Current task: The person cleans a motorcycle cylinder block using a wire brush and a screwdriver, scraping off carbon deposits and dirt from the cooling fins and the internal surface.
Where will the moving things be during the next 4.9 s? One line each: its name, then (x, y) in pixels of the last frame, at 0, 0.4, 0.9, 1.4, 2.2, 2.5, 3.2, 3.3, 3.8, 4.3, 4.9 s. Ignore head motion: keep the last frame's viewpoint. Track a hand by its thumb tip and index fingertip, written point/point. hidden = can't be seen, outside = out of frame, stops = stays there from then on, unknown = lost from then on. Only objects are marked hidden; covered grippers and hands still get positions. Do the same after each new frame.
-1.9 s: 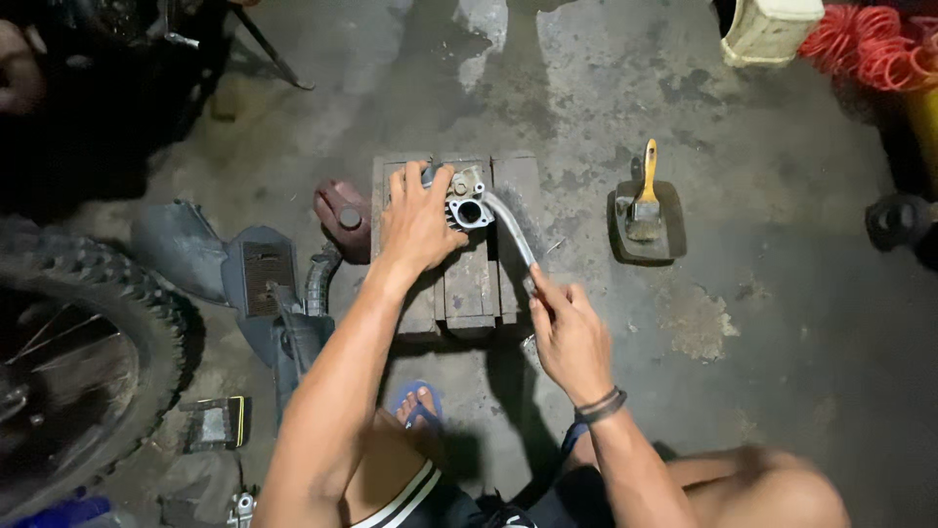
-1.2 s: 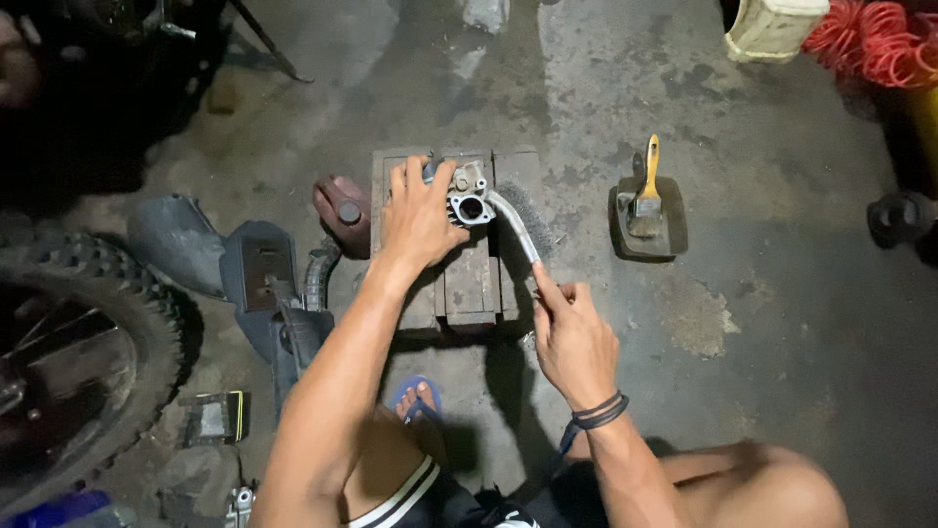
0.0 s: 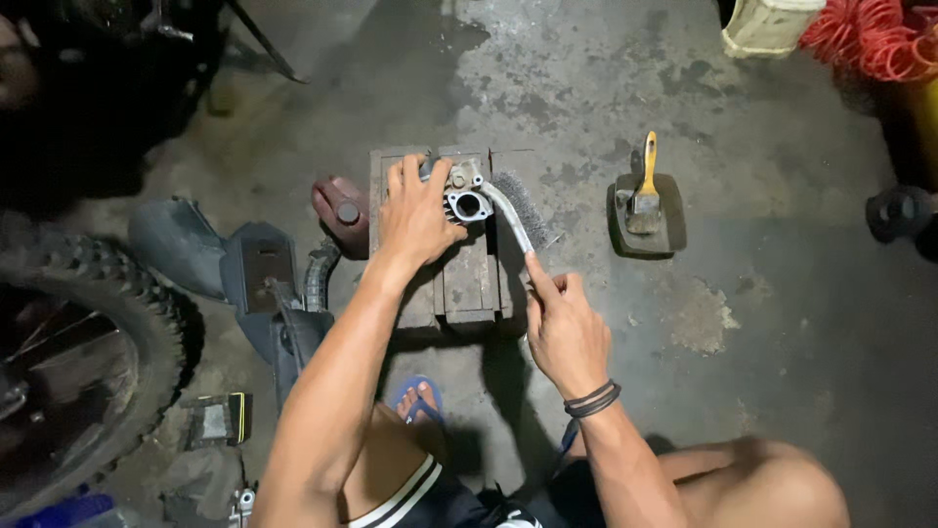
finned metal cylinder block: (456, 194) (455, 194) (455, 194) (455, 194) (449, 175) (451, 172) (449, 175) (449, 174) (461, 196) (454, 192) (457, 178)
wire brush with red handle: (526, 248) (528, 251) (524, 245) (565, 222) (643, 189) (643, 191) (676, 192) (674, 192) (691, 203) (678, 212) (679, 198)
left hand: (463, 235)/(448, 168) (463, 234)/(448, 168) (461, 234)/(445, 167) (461, 233)/(448, 167) (484, 188)/(441, 135) (492, 177)/(439, 136) (487, 166)/(415, 143) (488, 162)/(416, 139) (477, 191)/(430, 154) (467, 192)/(440, 179) (454, 207)/(445, 184)
right hand: (534, 300)/(527, 258) (535, 301)/(529, 263) (531, 295)/(527, 252) (575, 263)/(582, 215) (649, 234)/(660, 205) (648, 231)/(660, 205) (675, 236)/(688, 207) (673, 235)/(686, 205) (690, 251)/(703, 219) (679, 259)/(692, 227) (678, 243)/(691, 215)

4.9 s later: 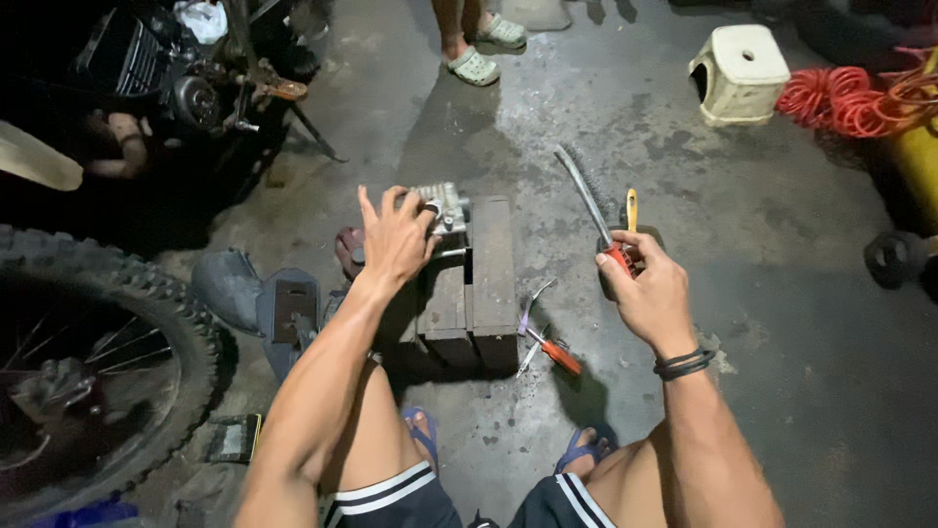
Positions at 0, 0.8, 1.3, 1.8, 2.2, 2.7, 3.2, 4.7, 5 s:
finned metal cylinder block: (437, 217) (453, 247) (448, 245) (450, 245) (448, 246) (447, 243) (446, 242) (436, 221) (436, 223)
wire brush with red handle: (599, 221) (540, 211) (503, 233) (492, 239) (489, 242) (487, 239) (483, 240) (491, 227) (491, 231)
left hand: (434, 241)/(427, 222) (449, 278)/(445, 259) (462, 283)/(435, 215) (463, 282)/(446, 208) (461, 281)/(445, 209) (462, 279)/(444, 208) (461, 281)/(432, 211) (459, 245)/(417, 184) (458, 247)/(420, 189)
right hand: (601, 257)/(614, 235) (554, 240)/(553, 225) (516, 268)/(521, 238) (496, 266)/(501, 239) (497, 275)/(501, 247) (484, 280)/(496, 242) (478, 279)/(490, 239) (487, 267)/(498, 227) (487, 271)/(498, 230)

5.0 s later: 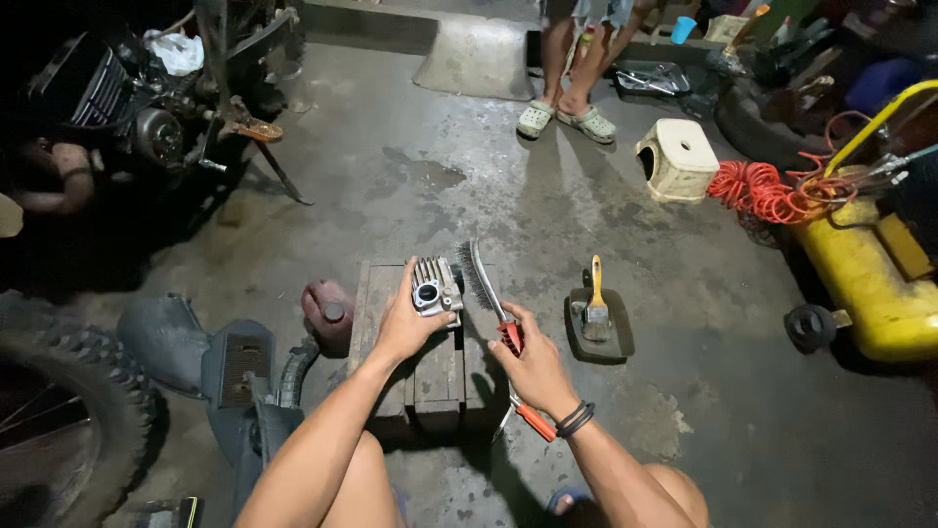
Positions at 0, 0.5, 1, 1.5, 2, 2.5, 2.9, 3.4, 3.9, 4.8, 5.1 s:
wire brush with red handle: (495, 305) (496, 322) (502, 320) (494, 327) (481, 311) (468, 277) (468, 278) (474, 299) (480, 302) (484, 304) (476, 285)
left hand: (456, 318)/(418, 256) (422, 281)/(410, 263) (430, 267)/(408, 255) (433, 258)/(423, 255) (423, 259)/(427, 261) (430, 260)/(431, 263) stops
right hand: (491, 346)/(501, 304) (500, 365)/(502, 321) (521, 364)/(513, 321) (513, 362)/(509, 335) (496, 347)/(491, 316) (482, 312)/(476, 283) (480, 310)/(476, 283) (485, 336)/(480, 308) (490, 341)/(487, 311) (494, 338)/(491, 307) (487, 318)/(485, 289)

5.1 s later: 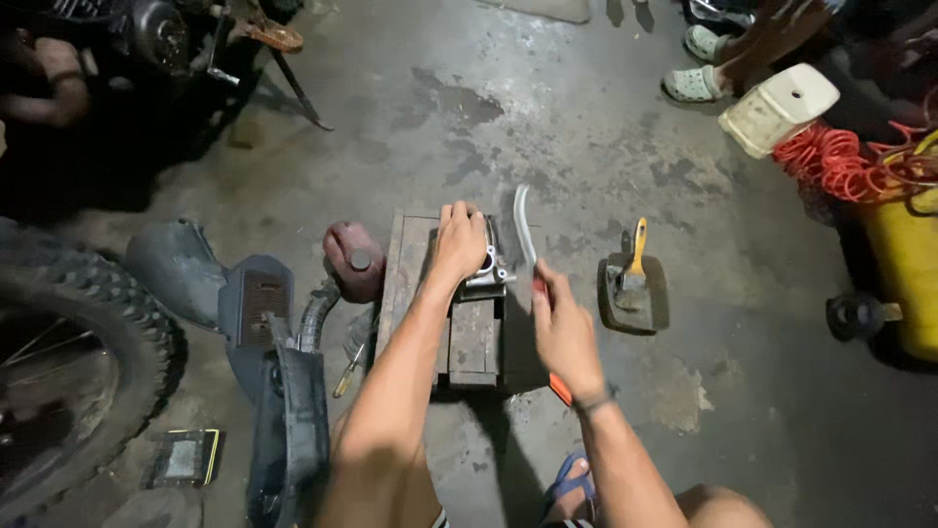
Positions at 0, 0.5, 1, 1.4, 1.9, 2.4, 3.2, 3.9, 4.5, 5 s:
wire brush with red handle: (531, 257) (539, 290) (536, 258) (535, 254) (541, 272) (537, 282) (545, 297) (538, 276) (577, 287) (559, 286)
right hand: (540, 296)/(539, 262) (550, 337)/(548, 300) (545, 292)/(543, 262) (544, 292)/(543, 259) (549, 311)/(549, 276) (545, 323)/(544, 290) (553, 345)/(552, 309) (547, 324)/(544, 289) (584, 338)/(581, 301) (569, 334)/(565, 299)

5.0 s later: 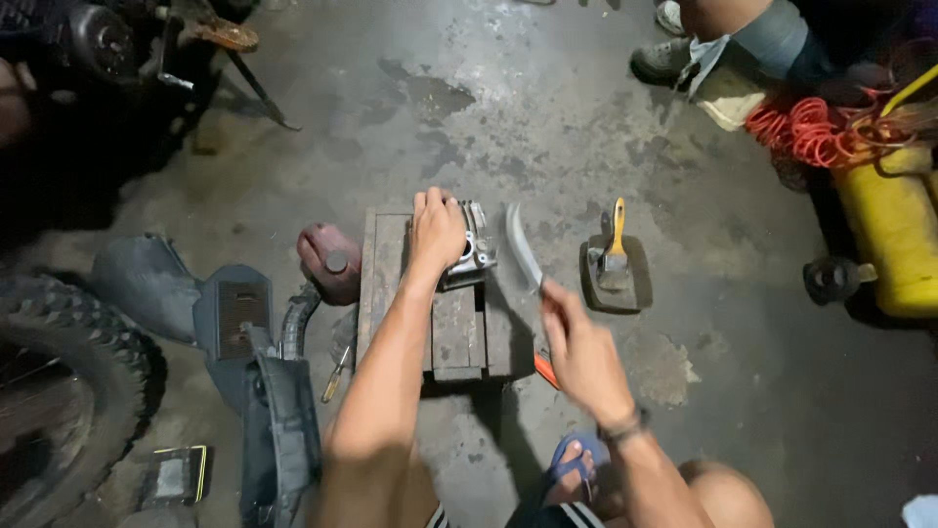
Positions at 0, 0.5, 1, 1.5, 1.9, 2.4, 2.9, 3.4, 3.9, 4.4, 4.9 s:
wire brush with red handle: (535, 274) (535, 229) (508, 249) (516, 280) (517, 285) (528, 273) (533, 236) (509, 230) (511, 279) (523, 281) (531, 232)
right hand: (548, 322)/(542, 288) (537, 273)/(544, 239) (512, 297)/(516, 265) (522, 332)/(523, 296) (522, 333)/(526, 299) (539, 322)/(536, 286) (538, 285)/(542, 247) (512, 276)/(515, 253) (517, 330)/(517, 293) (532, 331)/(536, 293) (532, 282)/(542, 244)

